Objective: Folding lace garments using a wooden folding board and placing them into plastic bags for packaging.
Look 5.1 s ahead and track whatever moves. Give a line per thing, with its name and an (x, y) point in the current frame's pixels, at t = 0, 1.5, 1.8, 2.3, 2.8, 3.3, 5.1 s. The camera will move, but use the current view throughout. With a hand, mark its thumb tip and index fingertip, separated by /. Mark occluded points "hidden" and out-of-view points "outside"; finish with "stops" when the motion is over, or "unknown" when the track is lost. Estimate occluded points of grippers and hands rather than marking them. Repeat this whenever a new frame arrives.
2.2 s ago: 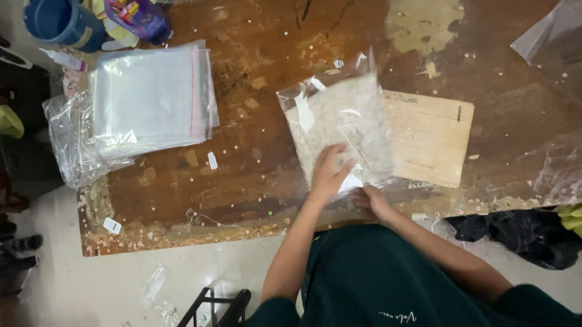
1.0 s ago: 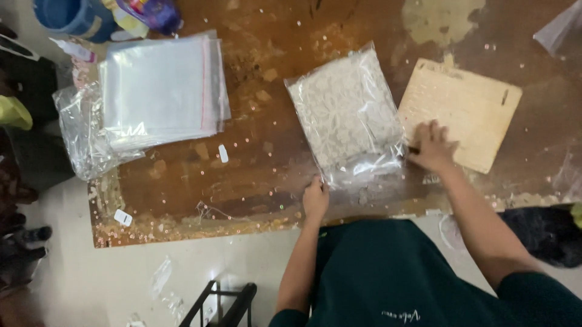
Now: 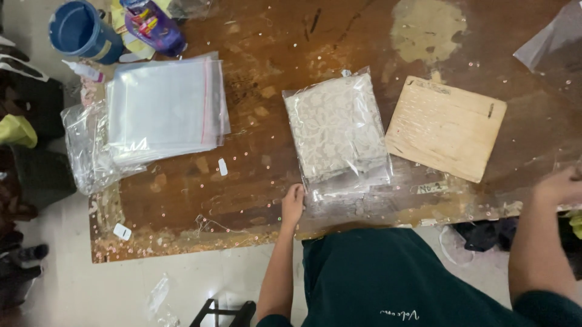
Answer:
folded lace garment in a clear bag: (337, 133) (344, 143) (331, 30) hidden hidden hidden hidden
left hand: (300, 188)/(302, 187) (337, 172)/(336, 169) (290, 193)/(292, 190) (291, 203)/(285, 196) (278, 320)/(268, 315) outside outside
right hand: (538, 180)/(537, 179) (329, 198)/(331, 198) (313, 97)/(317, 84) (299, 205)/(287, 189) (286, 304)/(267, 302) outside outside

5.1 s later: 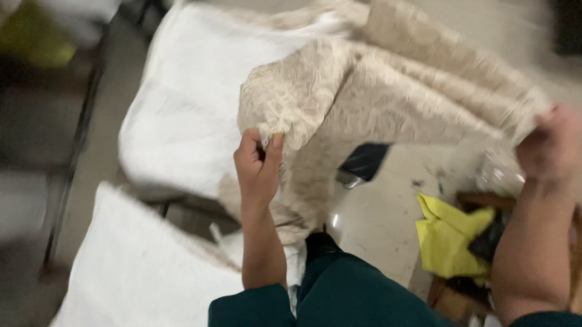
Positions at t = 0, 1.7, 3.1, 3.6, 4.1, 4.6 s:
cream lace blouse: (350, 104) outside outside outside outside outside
left hand: (276, 140)/(267, 153) outside outside outside outside outside
right hand: (531, 118)/(521, 109) outside unknown

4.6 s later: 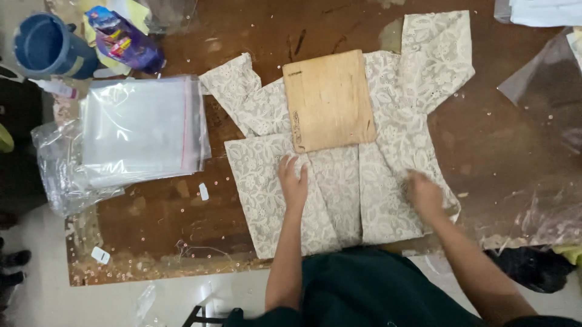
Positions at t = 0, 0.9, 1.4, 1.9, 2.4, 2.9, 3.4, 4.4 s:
cream lace blouse: (341, 162) (345, 173) (351, 159) (359, 160) (378, 162) (380, 159) (372, 165) (383, 167)
left hand: (304, 167)/(297, 158) (296, 244)/(301, 231) (278, 223)/(276, 219) (305, 232)/(296, 203) (334, 243)/(333, 219) (313, 250)/(318, 240) (316, 260)/(323, 246) (337, 245)/(339, 233)
right hand: (410, 186)/(414, 182) (299, 165)/(297, 166) (249, 151)/(250, 144) (282, 129)/(289, 104) (346, 243)/(355, 231) (358, 239)/(350, 237) (367, 155)/(375, 139) (367, 238)/(364, 222)

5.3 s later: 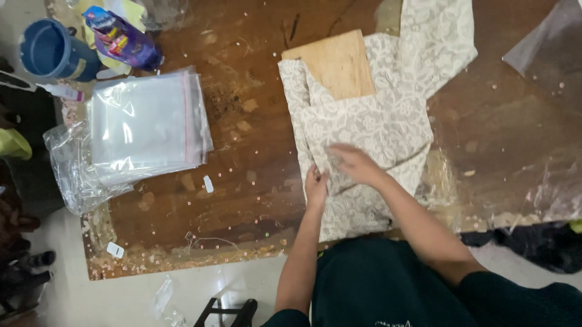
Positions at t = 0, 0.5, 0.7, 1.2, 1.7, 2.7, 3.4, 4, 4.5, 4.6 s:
wooden folding board: (336, 66) (336, 66) (336, 66) (336, 66) (336, 66) (336, 66) (336, 66) (336, 66) (295, 112) (294, 109)
cream lace blouse: (364, 136) (365, 127) (366, 127) (335, 133) (326, 141) (325, 138) (330, 139) (311, 109) (319, 158) (318, 155)
left hand: (322, 169)/(315, 165) (366, 152)/(370, 140) (391, 162)/(389, 151) (349, 223)/(350, 215) (246, 141)/(216, 152) (382, 133)/(391, 116) (270, 209)/(274, 191) (277, 134)/(274, 133) (279, 175)/(272, 179) (281, 167)/(274, 169)
right hand: (342, 164)/(329, 151) (441, 71)/(452, 71) (441, 61)/(456, 56) (317, 160)/(309, 149) (331, 217)/(335, 208) (326, 162)/(329, 153) (387, 165)/(392, 148) (341, 109)/(353, 115) (359, 145)/(369, 146) (351, 146)/(364, 144)

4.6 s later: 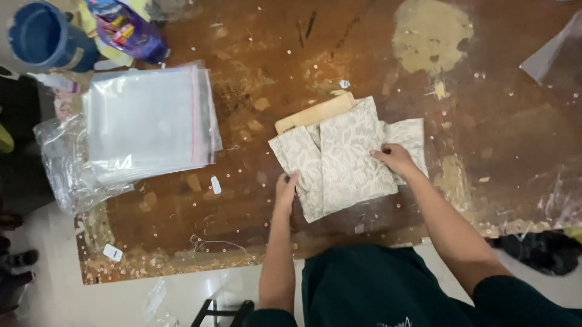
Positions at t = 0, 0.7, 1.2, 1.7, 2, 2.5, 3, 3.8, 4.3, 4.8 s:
wooden folding board: (315, 113) (372, 224) (371, 227) (366, 221) (366, 216) (364, 211) (372, 207) (476, 151) (462, 102) (462, 102)
cream lace blouse: (335, 161) (346, 162) (343, 162) (340, 163) (341, 159) (337, 155) (342, 157) (343, 183) (343, 201) (346, 187)
left hand: (300, 172)/(289, 173) (301, 210)/(305, 191) (311, 199)/(311, 197) (308, 196)/(297, 195) (308, 194)/(306, 186) (302, 187)/(297, 188) (310, 188)/(305, 187) (307, 204)/(311, 208) (312, 199)/(294, 193) (357, 207)/(352, 190)
right hand: (372, 153)/(383, 151) (404, 150)/(405, 140) (382, 166)/(385, 157) (379, 160)/(385, 153) (383, 152)/(384, 148) (401, 115)/(423, 100) (361, 221)/(364, 221) (509, 188)/(512, 192) (359, 170)/(361, 164) (329, 170)/(346, 152)

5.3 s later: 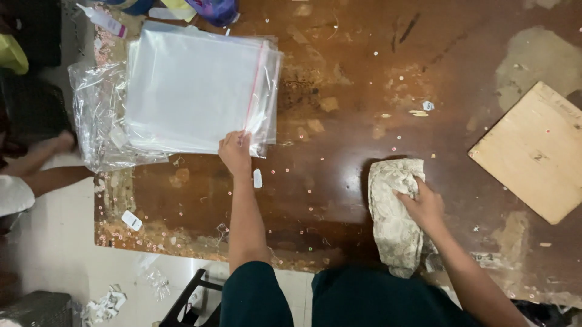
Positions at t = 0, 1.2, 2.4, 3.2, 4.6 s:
cream lace blouse: (397, 213) (475, 265) (468, 262) (438, 241) (420, 194)
clear plastic bag: (202, 89) (367, 195) (442, 201) (423, 212) (420, 192)
left hand: (248, 136)/(241, 132) (418, 216)/(428, 205) (437, 229)/(441, 224) (419, 223)/(407, 198) (470, 283)/(479, 267)
right hand: (395, 191)/(411, 178) (468, 249)/(470, 228) (456, 244)/(466, 230) (427, 222)/(457, 199) (405, 239)/(407, 219)

